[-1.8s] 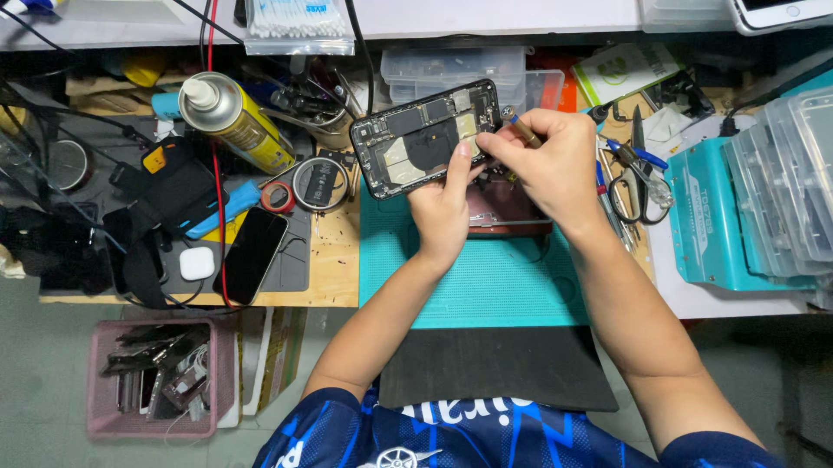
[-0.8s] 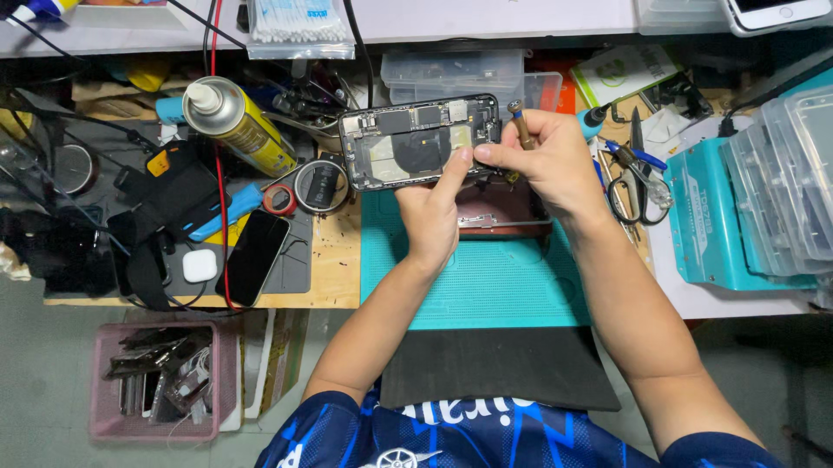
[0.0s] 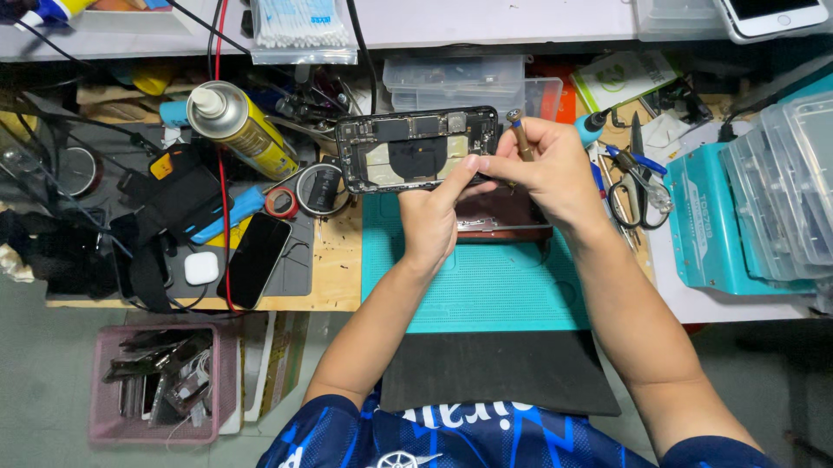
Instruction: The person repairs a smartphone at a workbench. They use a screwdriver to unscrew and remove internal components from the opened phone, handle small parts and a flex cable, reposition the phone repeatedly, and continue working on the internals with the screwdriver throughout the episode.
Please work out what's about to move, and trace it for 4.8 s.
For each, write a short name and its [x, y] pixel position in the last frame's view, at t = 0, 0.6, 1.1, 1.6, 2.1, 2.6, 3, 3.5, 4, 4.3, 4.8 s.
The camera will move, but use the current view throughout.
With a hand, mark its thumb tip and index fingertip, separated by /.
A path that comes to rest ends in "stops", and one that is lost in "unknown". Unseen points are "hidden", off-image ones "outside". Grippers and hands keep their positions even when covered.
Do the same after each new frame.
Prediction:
opened black smartphone: [416, 149] [411, 148] [418, 141] [427, 150] [428, 155] [423, 156] [419, 158] [398, 150] [425, 168] stops
brass precision screwdriver: [522, 140] [549, 132] [589, 152] [575, 165] [564, 170] [558, 177] [544, 184] [552, 175] [514, 154] [525, 151] [530, 148]
small flex cable with yellow tab: [510, 178] [511, 177] [515, 173] [515, 177] [511, 178] [506, 180] [506, 179] [505, 178] [494, 165] [489, 157] [488, 159]
left hand: [469, 161]/[469, 145] [465, 156]/[463, 140] [477, 153]/[477, 140] [487, 160]/[490, 153] [489, 163]/[493, 158] [486, 164]/[485, 155] [478, 164]/[477, 155] [448, 153]/[459, 138] [459, 170]/[483, 156] [464, 164]/[486, 156] [465, 163]/[486, 154]
right hand: [478, 162]/[501, 161] [518, 130]/[504, 144] [566, 141]/[552, 136] [532, 163]/[537, 150] [524, 166]/[529, 157] [518, 167]/[521, 159] [508, 170]/[510, 158] [531, 156]/[517, 152] [484, 160]/[497, 159] [496, 152]/[497, 164] [498, 150]/[500, 156]

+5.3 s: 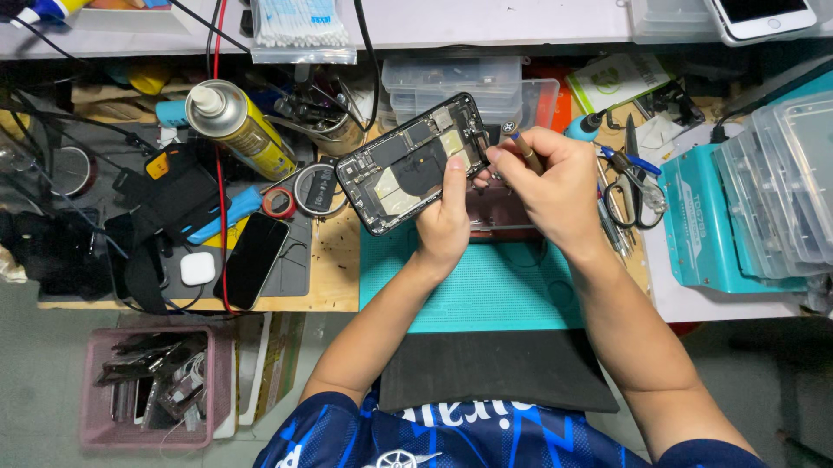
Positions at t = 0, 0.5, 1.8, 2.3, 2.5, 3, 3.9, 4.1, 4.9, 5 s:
brass precision screwdriver: [527, 152] [527, 154] [538, 141] [539, 138] [539, 138] [538, 137] [530, 143] stops
small flex cable with yellow tab: [487, 161] [484, 166] hidden hidden hidden hidden [491, 186] [492, 182] [496, 183] [500, 183]
left hand: [456, 162]/[480, 158] [457, 166]/[481, 153] [467, 174]/[481, 163] [475, 180]/[492, 167] [478, 179]/[495, 168] [481, 180]/[492, 170] [479, 179]/[485, 169] [480, 180]/[485, 174] [484, 181]/[490, 176] [479, 177]/[488, 170]
right hand: [494, 152]/[495, 158] [496, 155]/[500, 162] [490, 169]/[505, 147] [501, 163]/[508, 146] [497, 165]/[506, 146] [495, 162]/[504, 146] [491, 166]/[500, 161] [496, 161]/[501, 158] [500, 163]/[498, 161] [506, 158]/[501, 156]

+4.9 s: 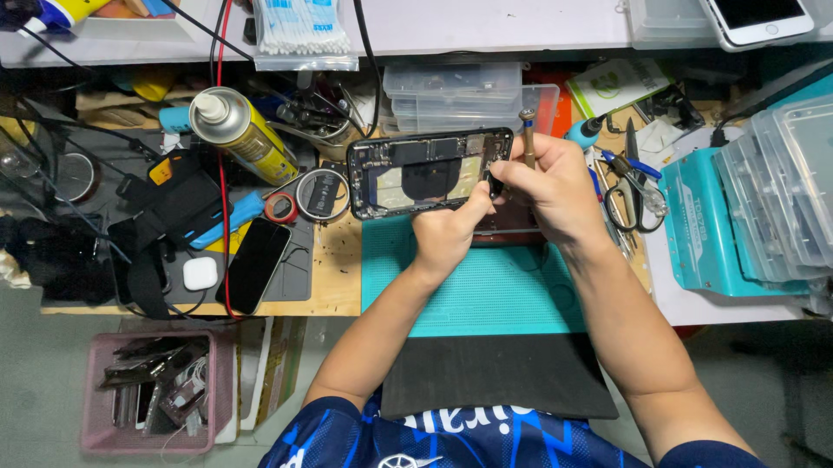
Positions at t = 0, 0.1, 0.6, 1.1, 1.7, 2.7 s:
opened black smartphone: [428, 173] [426, 161] [479, 155] [480, 160] [487, 172] [487, 198]
brass precision screwdriver: [528, 148] [530, 145] [582, 142] [574, 151] [563, 157] [549, 154]
small flex cable with yellow tab: [497, 187] [501, 187] [537, 205] hidden hidden hidden
left hand: [485, 186]/[491, 180] [481, 181]/[489, 174] [520, 191]/[527, 188] [516, 207]/[521, 203] [512, 225]/[514, 213] [502, 184]/[500, 168]
right hand: [501, 168]/[499, 166] [507, 162]/[502, 160] [548, 156]/[546, 145] [536, 166]/[540, 162] [525, 169]/[528, 164] [514, 164]/[517, 158]

